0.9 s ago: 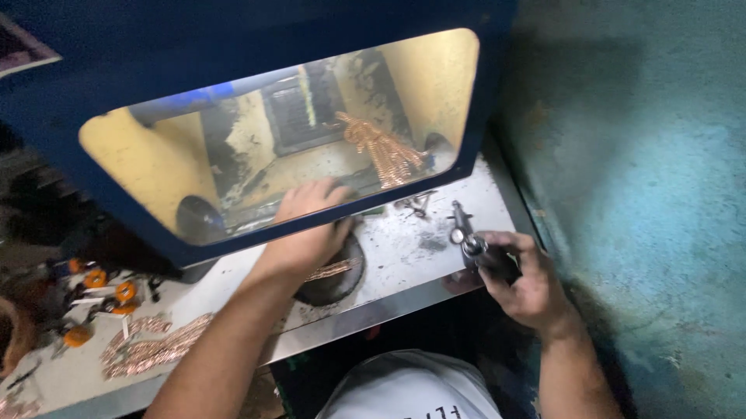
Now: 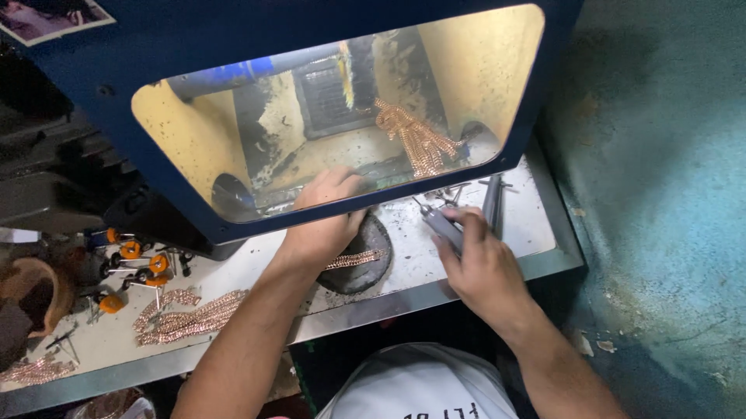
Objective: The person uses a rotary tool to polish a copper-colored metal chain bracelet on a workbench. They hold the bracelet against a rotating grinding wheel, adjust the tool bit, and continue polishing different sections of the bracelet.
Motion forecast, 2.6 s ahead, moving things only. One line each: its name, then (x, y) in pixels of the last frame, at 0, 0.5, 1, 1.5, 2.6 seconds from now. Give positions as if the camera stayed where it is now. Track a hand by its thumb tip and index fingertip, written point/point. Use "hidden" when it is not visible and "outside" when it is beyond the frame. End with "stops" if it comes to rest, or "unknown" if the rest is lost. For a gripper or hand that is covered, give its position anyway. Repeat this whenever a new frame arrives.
gray rotary handpiece: (444, 228) (429, 216) (411, 198) (430, 214) (440, 220)
left hand: (367, 200)/(366, 191) (370, 197)/(364, 196) (353, 284)/(356, 252) (361, 265)/(364, 257) (387, 247)/(396, 241)
right hand: (437, 240)/(451, 218) (424, 226)/(435, 210) (402, 217)/(403, 168) (409, 238)/(429, 187) (412, 244)/(438, 186)

